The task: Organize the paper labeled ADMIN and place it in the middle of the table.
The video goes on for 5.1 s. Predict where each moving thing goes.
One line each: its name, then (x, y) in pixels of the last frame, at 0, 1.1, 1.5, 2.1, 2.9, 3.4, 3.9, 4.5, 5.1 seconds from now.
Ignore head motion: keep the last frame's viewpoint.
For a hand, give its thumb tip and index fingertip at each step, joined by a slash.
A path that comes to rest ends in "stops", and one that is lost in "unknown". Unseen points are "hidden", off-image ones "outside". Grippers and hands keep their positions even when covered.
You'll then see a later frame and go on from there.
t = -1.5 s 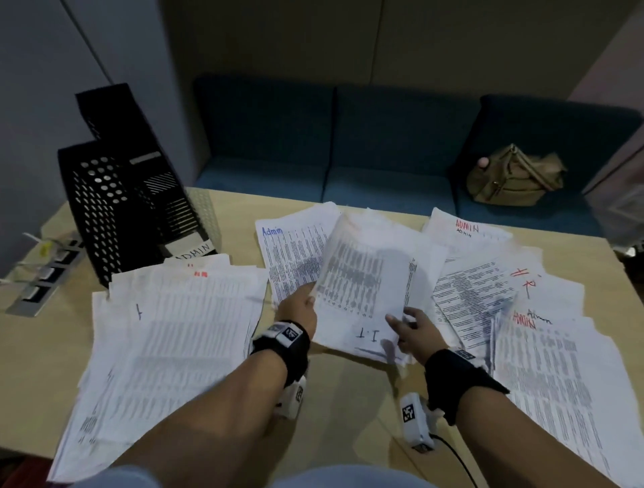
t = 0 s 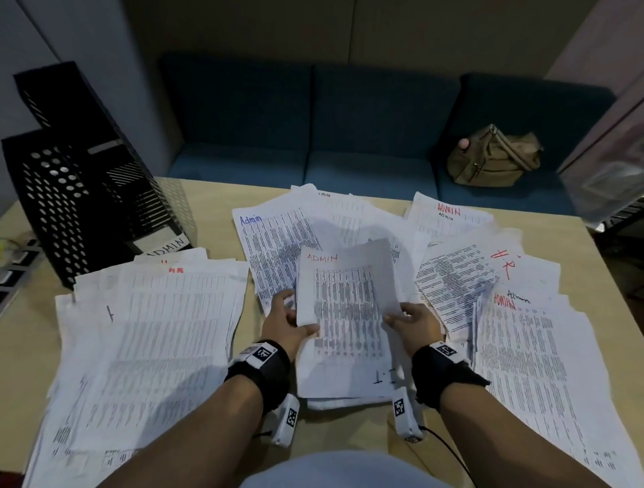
bunch of papers marked ADMIN and I.T: (348, 318) (366, 271) (332, 307) (353, 312) (339, 325) (336, 325) (333, 318) (335, 329) (336, 328)
left hand: (318, 326)/(297, 294) (264, 296)/(259, 288) (299, 343)/(291, 332) (319, 298)/(294, 272) (293, 309)/(290, 302) (300, 296)/(294, 283) (300, 305)/(289, 271) (306, 300)/(298, 286) (304, 308)/(292, 278)
right hand: (384, 316)/(390, 306) (415, 275)/(410, 278) (373, 310)/(373, 302) (401, 313)/(396, 313) (391, 284)/(410, 270) (404, 291)/(396, 287) (372, 293)/(382, 280) (387, 307)/(385, 307) (394, 316)/(392, 300)

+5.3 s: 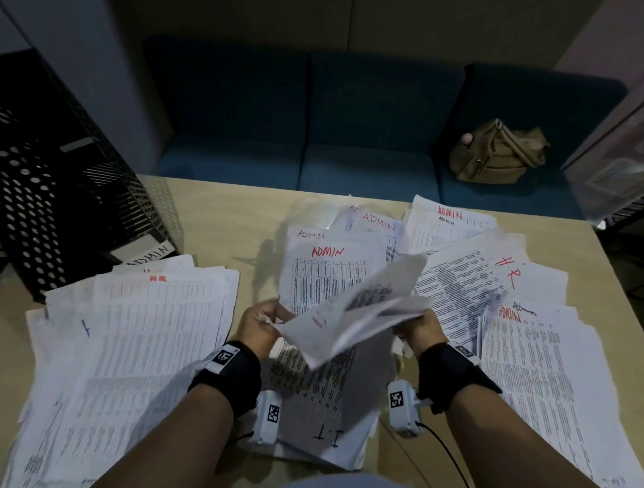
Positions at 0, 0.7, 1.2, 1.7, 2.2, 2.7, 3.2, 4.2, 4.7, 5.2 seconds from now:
bunch of papers marked ADMIN and I.T: (327, 362) (345, 366) outside outside outside outside outside outside hidden hidden
pile of papers marked ADMIN and I.T: (551, 392) (551, 392) (551, 392) (551, 392) (595, 453) (616, 424) (590, 385) stops
stack of papers labeled ADMIN: (445, 229) (445, 229) (445, 229) (445, 229) (445, 229) (445, 229) (445, 229) (445, 229) (375, 275) (364, 303)
printed sheet labeled H.R: (468, 284) (468, 284) (468, 284) (467, 285) (466, 286) (444, 281) (406, 283) (400, 318) (405, 318) (450, 323)
left hand: (286, 334)/(291, 327) (294, 317)/(284, 295) (328, 391)/(313, 347) (437, 360)/(440, 356) (462, 384)/(466, 307) (426, 335)/(426, 303) (373, 324)/(375, 325) (397, 331)/(375, 312) (354, 331)/(349, 344) (320, 328)/(324, 334)
right hand: (399, 329)/(397, 323) (380, 325)/(382, 317) (378, 406)/(384, 390) (577, 351)/(575, 329) (466, 416)/(510, 359) (522, 389)/(546, 348) (448, 382)/(473, 346) (638, 386)/(617, 341) (448, 354)/(466, 340) (507, 357)/(513, 345)

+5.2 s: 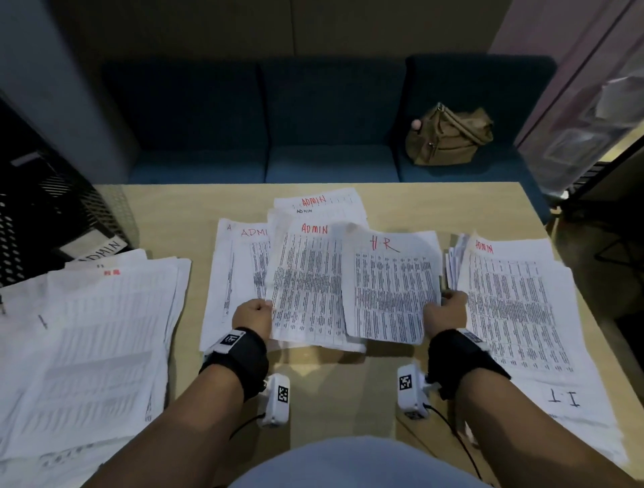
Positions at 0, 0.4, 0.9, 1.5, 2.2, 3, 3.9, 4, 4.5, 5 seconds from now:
stack of papers labeled ADMIN: (312, 277) (321, 249) (349, 265) (316, 275) (325, 275) (326, 289) (322, 319) (322, 319) (347, 293) (325, 291)
printed sheet labeled H.R: (392, 286) (347, 293) (286, 288) (102, 362) (95, 371) stops
left hand: (267, 301)/(273, 307) (296, 302)/(279, 290) (258, 304)/(238, 295) (54, 368)/(4, 341) (290, 276)/(284, 261) (276, 278)/(265, 295) (275, 307)/(264, 302) (276, 307)/(262, 305) (262, 299)/(252, 301) (293, 292)/(294, 271)
right hand: (437, 305)/(442, 294) (385, 303)/(392, 304) (325, 310)/(333, 307) (331, 305)/(382, 285) (365, 300)/(369, 289) (369, 279)/(374, 281) (364, 302)/(359, 294) (364, 302)/(361, 300) (392, 292)/(398, 287) (347, 275)/(366, 267)

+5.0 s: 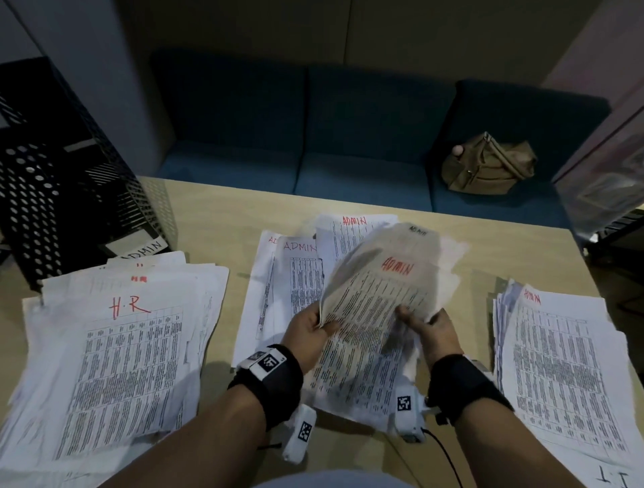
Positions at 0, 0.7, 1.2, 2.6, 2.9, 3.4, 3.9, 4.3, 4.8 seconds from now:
pile of papers marked ADMIN and I.T: (565, 382) (565, 382) (565, 382) (565, 382) (565, 382) (545, 388) (519, 329) (413, 311) (367, 313)
stack of papers labeled ADMIN: (372, 327) (361, 308) (363, 336) (333, 354) (348, 368) (358, 367) (339, 362) (305, 344) (356, 327)
left hand: (337, 323)/(343, 302) (294, 303)/(279, 299) (286, 300)/(285, 307) (292, 316)/(279, 301) (310, 349)/(302, 325) (318, 343)/(311, 345) (296, 343)/(290, 338) (294, 320)/(287, 328) (314, 336)/(312, 319)
right hand: (394, 311)/(410, 302) (404, 302)/(410, 300) (398, 333)/(402, 327) (388, 341)/(383, 338) (426, 327)/(428, 316) (545, 402)/(599, 428) (573, 333)/(580, 330) (448, 314)/(458, 309) (385, 343)/(407, 332)

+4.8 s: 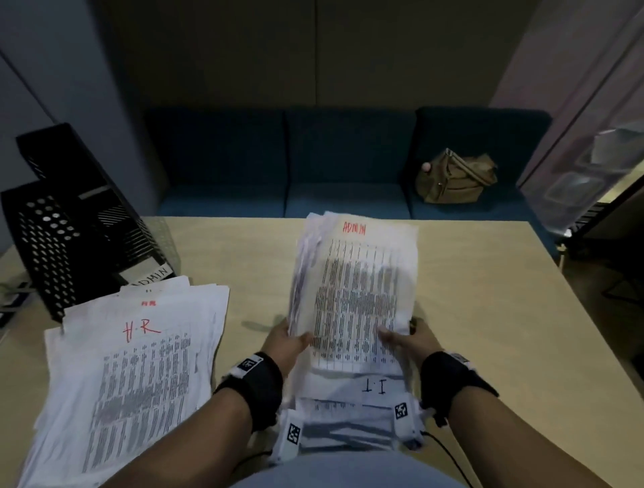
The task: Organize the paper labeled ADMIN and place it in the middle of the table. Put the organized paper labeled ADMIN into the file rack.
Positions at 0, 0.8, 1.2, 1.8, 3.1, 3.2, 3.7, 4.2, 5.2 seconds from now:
stack of papers labeled ADMIN: (347, 322) (338, 265) (345, 281) (337, 288) (338, 294) (340, 289) stops
left hand: (310, 332)/(307, 318) (302, 261)/(301, 246) (309, 280)/(298, 253) (308, 281)/(301, 258) (285, 250)/(286, 238) (305, 250)/(294, 229) (315, 278)/(306, 250) (313, 289)/(308, 252) (280, 227)/(289, 241)
right hand: (373, 332)/(394, 323) (371, 269)/(378, 252) (380, 267)/(448, 226) (397, 256)/(399, 235) (370, 284)/(381, 260) (373, 272)/(384, 259) (371, 288)/(379, 277) (375, 293)/(381, 269) (398, 273)/(396, 244)

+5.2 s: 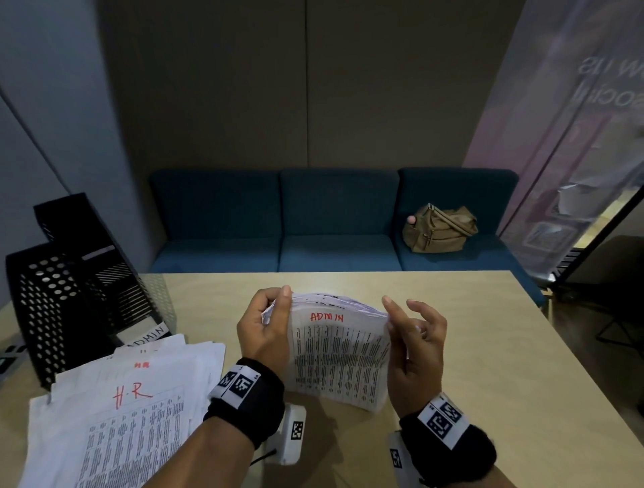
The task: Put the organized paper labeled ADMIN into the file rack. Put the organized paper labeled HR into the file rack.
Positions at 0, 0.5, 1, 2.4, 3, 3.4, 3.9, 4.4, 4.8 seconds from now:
stack of papers labeled ADMIN: (335, 347) (338, 350) (335, 347) (206, 253) (96, 235) (100, 255) (119, 262) (110, 267) (110, 267)
printed sheet labeled H.R: (129, 441) (129, 441) (129, 441) (129, 441) (129, 441) (129, 441) (129, 441) (129, 441) (116, 467)
stack of papers labeled HR: (123, 419) (123, 419) (123, 419) (123, 419) (123, 419) (123, 419) (123, 419) (123, 419) (119, 465)
left hand: (283, 288)/(290, 301) (315, 314)/(296, 307) (307, 330)/(299, 317) (96, 303)/(82, 300) (136, 315)/(121, 303) (135, 317)/(127, 295) (132, 325)/(104, 302) (58, 338)/(37, 335) (68, 444)/(44, 469)
right hand: (393, 328)/(389, 301) (396, 324)/(390, 296) (361, 326)/(371, 328) (215, 277)/(224, 284) (132, 268)/(105, 248) (119, 297)/(117, 267) (123, 269)/(137, 253) (207, 346)/(223, 335) (195, 402)/(205, 402)

